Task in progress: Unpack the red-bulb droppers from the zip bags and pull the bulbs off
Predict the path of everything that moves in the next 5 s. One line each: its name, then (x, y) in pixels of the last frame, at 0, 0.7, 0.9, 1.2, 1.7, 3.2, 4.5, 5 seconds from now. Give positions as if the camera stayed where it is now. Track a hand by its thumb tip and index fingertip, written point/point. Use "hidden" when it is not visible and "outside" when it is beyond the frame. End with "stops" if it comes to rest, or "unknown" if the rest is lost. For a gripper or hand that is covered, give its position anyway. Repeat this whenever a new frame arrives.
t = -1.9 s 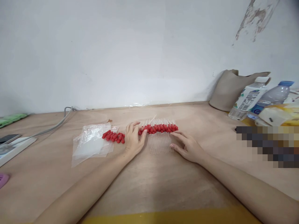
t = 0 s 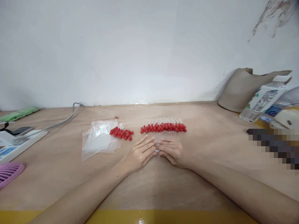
red rubber bulb: (154, 151) (154, 154) (139, 141) (120, 125) (112, 124) hidden hidden hidden
clear dropper tube: (158, 151) (161, 154) (175, 145) (179, 133) (179, 138) hidden hidden hidden
red rubber bulb: (142, 131) (142, 131) (142, 131) (142, 131) (142, 131) (141, 132) (155, 151) (158, 152)
clear dropper tube: hidden hidden hidden hidden hidden (146, 123) (160, 151) (161, 153)
left hand: (155, 153)/(159, 149) (154, 156)/(156, 153) (147, 151)/(150, 148) (121, 128)/(123, 124) (112, 124)/(109, 125) (138, 137)/(138, 136) (157, 152)/(159, 149) (157, 154)/(160, 152)
right hand: (161, 154)/(156, 150) (167, 157)/(161, 154) (176, 146)/(171, 143) (184, 135)/(180, 133) (183, 139)/(179, 139) (181, 136)/(178, 129) (162, 153)/(158, 148) (163, 155)/(161, 154)

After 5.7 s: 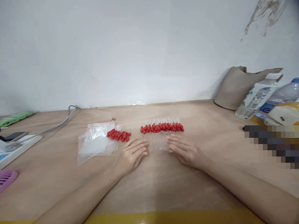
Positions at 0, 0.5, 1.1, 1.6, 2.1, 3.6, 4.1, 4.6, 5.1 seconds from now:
red rubber bulb: (140, 145) (113, 127) (118, 134) hidden hidden hidden hidden hidden hidden
clear dropper tube: (165, 149) (175, 134) (183, 136) hidden hidden hidden hidden hidden hidden
red rubber bulb: hidden hidden hidden hidden hidden (149, 154) (154, 155) (155, 157) (153, 158)
left hand: (147, 152)/(149, 150) (114, 128)/(113, 123) (126, 132)/(123, 132) (128, 134)/(127, 134) (154, 126)/(151, 127) (153, 159)/(155, 146) (154, 158)/(158, 150) (155, 159)/(158, 154) (153, 160)/(156, 157)
right hand: (172, 151)/(166, 148) (181, 138)/(176, 134) (187, 139)/(184, 137) (179, 142)/(178, 141) (181, 138)/(179, 138) (163, 155)/(158, 152) (160, 155)/(156, 153) (161, 157)/(160, 158) (161, 159)/(161, 159)

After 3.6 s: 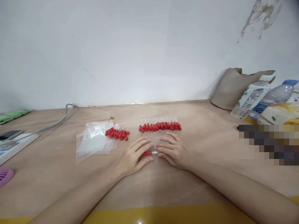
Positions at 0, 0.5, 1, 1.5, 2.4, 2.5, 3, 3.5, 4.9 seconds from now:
red rubber bulb: (147, 153) (152, 154) (153, 155) (151, 156) (122, 132) (113, 126) (109, 132) hidden hidden
clear dropper tube: (156, 152) (156, 154) (156, 155) (156, 156) (171, 133) (174, 132) (178, 132) (177, 137) hidden
left hand: (150, 157)/(153, 145) (152, 156)/(156, 149) (153, 157)/(155, 152) (151, 158)/(154, 155) (123, 135)/(125, 133) (115, 129)/(117, 127) (115, 130)/(112, 130) (144, 148)/(146, 141) (155, 132)/(155, 126)
right hand: (160, 154)/(156, 151) (158, 154)/(154, 152) (158, 156)/(158, 157) (159, 158)/(159, 157) (176, 137)/(173, 135) (177, 135)/(174, 132) (180, 133)/(176, 131) (179, 136)/(174, 134) (174, 148)/(170, 138)

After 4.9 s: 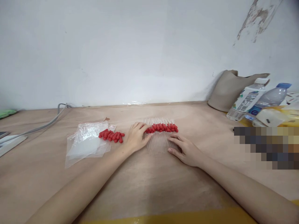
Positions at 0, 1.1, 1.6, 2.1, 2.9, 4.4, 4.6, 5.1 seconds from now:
red rubber bulb: hidden (143, 149) (147, 156) (149, 157) (150, 161) (125, 136) (97, 125) (101, 132)
clear dropper tube: hidden (156, 144) (155, 155) (153, 157) (154, 160) (175, 135) (182, 133) (181, 136)
left hand: (151, 134)/(151, 128) (138, 155)/(140, 153) (142, 160)/(145, 154) (149, 160)/(154, 153) (150, 163)/(155, 159) (122, 140)/(125, 137) (99, 128)/(100, 123) (99, 128)/(98, 127)
right hand: (171, 150)/(167, 139) (169, 153)/(167, 133) (157, 157)/(154, 155) (155, 159)/(152, 154) (156, 161)/(156, 163) (179, 138)/(176, 135) (183, 136)/(179, 132) (182, 138)/(178, 135)

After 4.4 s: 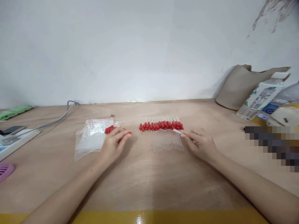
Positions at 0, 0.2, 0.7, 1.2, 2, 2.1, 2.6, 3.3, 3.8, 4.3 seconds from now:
red rubber bulb: (129, 133) (103, 121) (107, 128) hidden hidden hidden hidden hidden hidden hidden
clear dropper tube: (180, 133) (187, 131) (186, 134) hidden hidden hidden hidden hidden hidden hidden
red rubber bulb: hidden hidden hidden (141, 126) (140, 126) (141, 136) (148, 149) (152, 152) (152, 156) (149, 158)
clear dropper tube: hidden hidden hidden hidden (149, 120) (153, 128) (157, 149) (155, 153) (155, 156) (155, 158)
left hand: (127, 136)/(130, 133) (105, 124)/(106, 120) (105, 124)/(104, 124) (136, 134)/(136, 134) (139, 129)/(140, 129) (138, 139)/(139, 138) (141, 153)/(145, 149) (151, 156)/(156, 148) (151, 160)/(156, 157) (149, 161)/(154, 160)
right hand: (185, 136)/(181, 133) (188, 134)/(184, 130) (188, 136)/(184, 133) (181, 138)/(179, 134) (182, 137)/(180, 129) (180, 140)/(180, 127) (159, 151)/(156, 148) (157, 155)/(152, 151) (157, 158)/(158, 159) (160, 160)/(157, 157)

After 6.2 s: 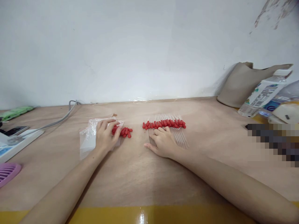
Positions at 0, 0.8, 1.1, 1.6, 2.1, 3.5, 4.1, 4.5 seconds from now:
red rubber bulb: hidden (144, 126) (146, 123) (140, 129) (150, 147) (153, 153) (151, 156) (109, 124)
clear dropper tube: hidden hidden hidden (151, 122) (159, 147) (158, 153) (160, 156) (166, 140)
left hand: (120, 127)/(120, 124) (148, 137)/(149, 134) (149, 122)/(146, 122) (141, 129)/(140, 130) (147, 150)/(147, 151) (152, 156)/(155, 151) (151, 157)/(153, 153) (112, 123)/(113, 120)
right hand: (145, 145)/(152, 140) (176, 136)/(177, 139) (177, 137)/(178, 141) (177, 137)/(175, 127) (161, 150)/(157, 142) (163, 155)/(160, 153) (167, 158)/(162, 154) (170, 143)/(164, 136)

